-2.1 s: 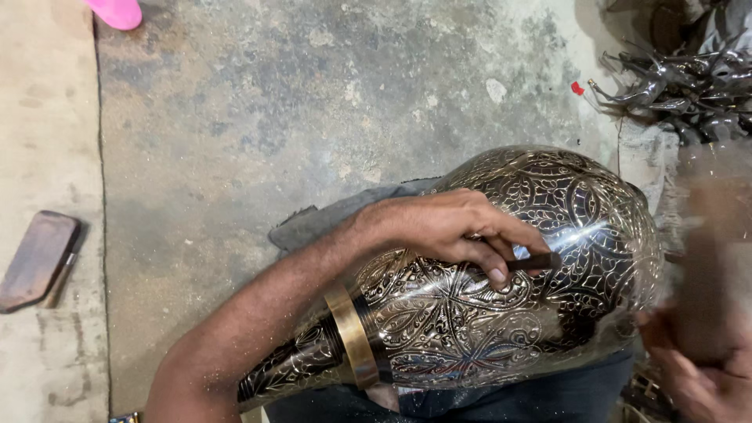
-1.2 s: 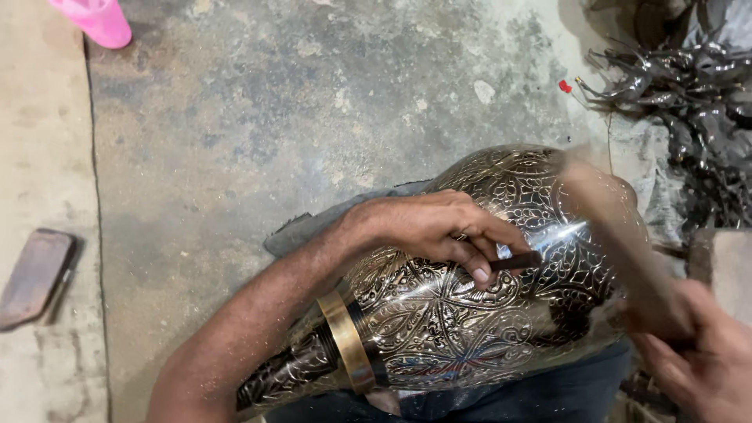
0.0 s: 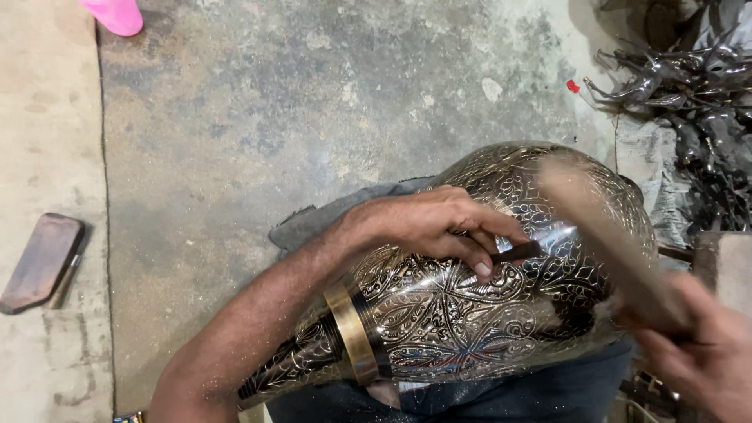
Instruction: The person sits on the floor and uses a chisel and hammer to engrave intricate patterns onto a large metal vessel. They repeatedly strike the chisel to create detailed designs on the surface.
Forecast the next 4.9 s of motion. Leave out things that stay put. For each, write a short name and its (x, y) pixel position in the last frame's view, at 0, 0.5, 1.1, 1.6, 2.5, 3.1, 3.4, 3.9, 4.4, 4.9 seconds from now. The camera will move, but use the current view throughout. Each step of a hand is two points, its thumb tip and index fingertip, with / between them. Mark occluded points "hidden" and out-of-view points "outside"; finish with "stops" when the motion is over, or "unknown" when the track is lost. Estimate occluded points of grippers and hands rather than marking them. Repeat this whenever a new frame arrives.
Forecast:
large engraved metal vase: (484, 280) (484, 280) (484, 280) (484, 280) (517, 258) (498, 252) (498, 243) (499, 248) (497, 239) (486, 239)
small metal chisel: (513, 253) (510, 247) (446, 208) (129, 392) (188, 382) (184, 389) (179, 363) (192, 371) (205, 364) (152, 367)
wooden mallet stick: (613, 244) (590, 244) (735, 280) outside outside outside outside outside outside outside
left hand: (489, 268)/(529, 247) (490, 265)/(529, 231) (457, 237)/(473, 196) (145, 371)/(121, 369) outside/(186, 374) outside/(175, 380) (127, 422)/(186, 328) outside/(185, 355) (167, 391)/(206, 359) (197, 361)/(156, 326)
right hand: (632, 315)/(640, 292) (641, 320)/(641, 296) (633, 315)/(630, 278) (537, 385)/(521, 371) (654, 198)/(633, 203) (628, 177)/(618, 182) (634, 193)/(614, 185) (624, 189)/(620, 186) (635, 204)/(627, 200) (527, 411)/(521, 378)

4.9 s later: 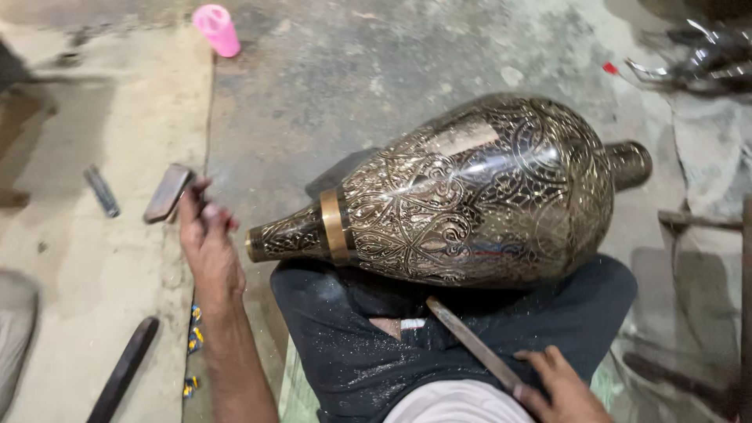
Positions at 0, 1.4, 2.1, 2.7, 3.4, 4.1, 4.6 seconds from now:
small metal chisel: (200, 202) (444, 242) (448, 244) (445, 240) (449, 249) (443, 250) (450, 237)
wooden mallet stick: (479, 350) (477, 236) (460, 238) (434, 222) (428, 237) (431, 212) (462, 208)
left hand: (220, 207)/(204, 185) (435, 230)/(458, 236) (437, 232)/(459, 241) (435, 234)/(460, 242) (435, 235)/(462, 242) (434, 234)/(457, 245) (436, 230)/(458, 231)
right hand: (530, 378)/(524, 343) (491, 359)/(512, 350) (491, 329)/(497, 336) (485, 314)/(495, 322) (487, 317)/(499, 322) (477, 303)/(490, 314) (495, 317)/(504, 329)

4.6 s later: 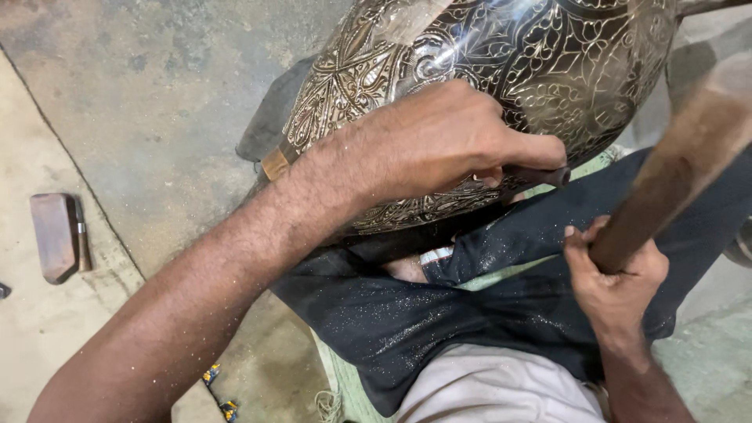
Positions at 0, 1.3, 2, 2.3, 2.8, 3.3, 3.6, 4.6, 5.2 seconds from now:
small metal chisel: (541, 175) (529, 183) (537, 172) (531, 177) (534, 177) (527, 180) stops
wooden mallet stick: (676, 165) (594, 163) (684, 225) (677, 246) (662, 186) (673, 219) (677, 231) (689, 275) (683, 248)
left hand: (511, 168)/(551, 162) (503, 163)/(547, 164) (510, 155)/(549, 153) (509, 158)/(550, 158) (508, 156)/(561, 158) (506, 167)/(550, 162) (495, 172)/(544, 163) (503, 161)/(549, 158) (501, 161)/(546, 157)
right hand: (573, 231)/(589, 242) (553, 223)/(566, 235) (577, 227)/(594, 240) (565, 226)/(581, 241) (556, 224)/(579, 225) (555, 226)/(575, 233) (555, 224)/(571, 234) (586, 230)/(616, 241) (563, 226)/(582, 231)

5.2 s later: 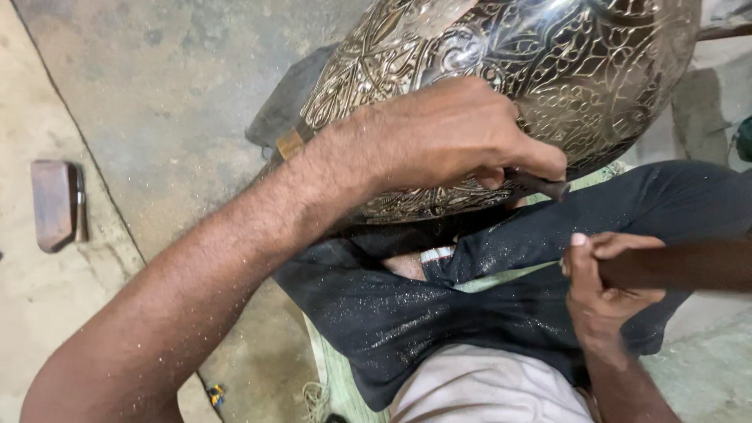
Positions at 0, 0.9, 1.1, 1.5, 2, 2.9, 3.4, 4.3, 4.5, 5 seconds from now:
small metal chisel: (539, 184) (545, 180) (542, 179) (539, 177) outside (487, 105) (513, 119) (510, 142) (517, 142) (509, 126)
wooden mallet stick: (681, 266) (688, 245) (678, 217) (614, 197) (718, 245) outside outside (651, 133) outside outside
left hand: (517, 165)/(563, 165) (517, 162)/(562, 162) (515, 158)/(558, 159) (513, 171)/(565, 163) (418, 25)/outside (462, 139)/(526, 83) (480, 148)/(548, 100) (480, 153)/(542, 124) (476, 157)/(536, 128) (475, 149)/(542, 98)
right hand: (565, 235)/(584, 241) (570, 230)/(591, 236) (568, 230)/(588, 237) (583, 229)/(593, 244) (627, 231)/(651, 236) (732, 205)/outside (722, 214)/outside (703, 213)/(731, 139) (698, 218)/(723, 142) (710, 193)/outside

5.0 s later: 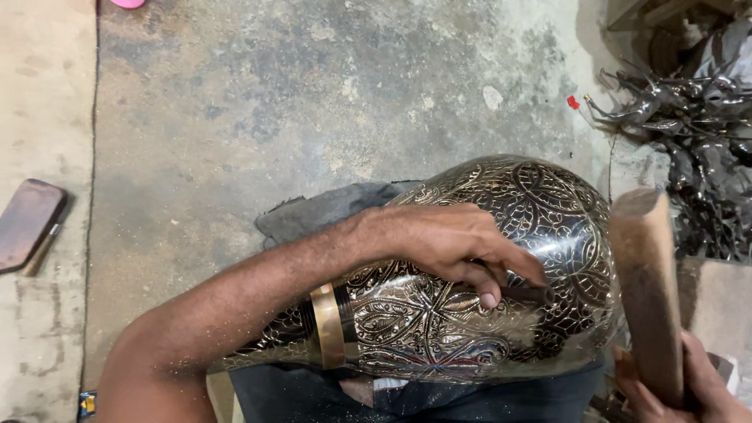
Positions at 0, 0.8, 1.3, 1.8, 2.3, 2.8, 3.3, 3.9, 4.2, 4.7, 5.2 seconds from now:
small metal chisel: (525, 294) (524, 294) (522, 294) (516, 296) (525, 284) (530, 281) (525, 289) (523, 286) (515, 285) (510, 279) (512, 278)
wooden mallet stick: (647, 294) (606, 316) (599, 297) (588, 316) (673, 285) (710, 369) (615, 307) (677, 341) (567, 285) (563, 289) (583, 302)
left hand: (501, 302)/(547, 283) (501, 302)/(544, 290) (497, 294)/(547, 285) (493, 299)/(543, 288) (500, 296)/(546, 275) (505, 292)/(550, 269) (501, 295)/(547, 279) (492, 296)/(544, 280) (488, 293)/(534, 281) (488, 286)/(531, 271) (483, 285)/(531, 268)
right hand: (620, 369)/(648, 328) (629, 363)/(636, 334) (617, 355)/(622, 340) (619, 360)/(622, 342) (632, 347)/(642, 347) (649, 352)/(675, 357) (608, 352)/(616, 337) (613, 350)/(621, 337) (607, 344)/(612, 343) (601, 348)/(606, 333) (605, 340)/(611, 332)

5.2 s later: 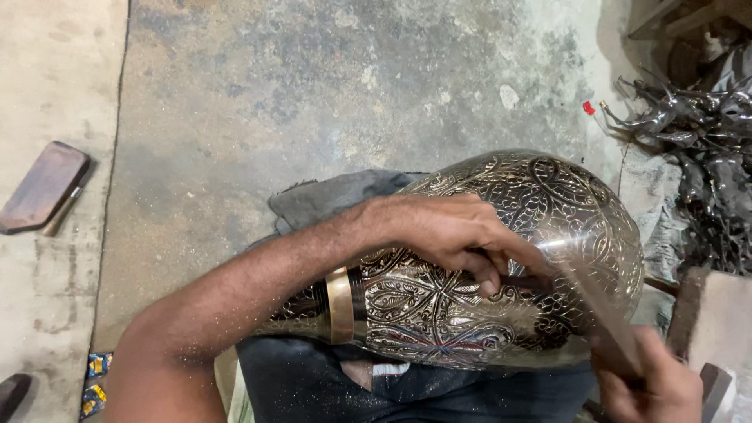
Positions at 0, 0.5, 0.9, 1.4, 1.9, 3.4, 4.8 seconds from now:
large engraved metal vase: (489, 270) (489, 270) (489, 270) (489, 270) (518, 294) (558, 324) (555, 296)
small metal chisel: (525, 282) (521, 272) (492, 225) (114, 291) (187, 305) (214, 333) (557, 334)
wooden mallet stick: (599, 311) (628, 315) (658, 288) (441, 421) outside outside (536, 403)
left hand: (495, 287)/(546, 274) (492, 286)/(534, 266) (490, 249)/(523, 221) (127, 281)/(106, 274) (132, 320)/(200, 292) (169, 367)/(212, 322) (544, 343)/(585, 338)
right hand: (612, 352)/(619, 344) (619, 348)/(631, 334) (605, 362)/(605, 340) (557, 370)/(555, 363) (664, 255)/(638, 238) (655, 257)/(643, 248) outside

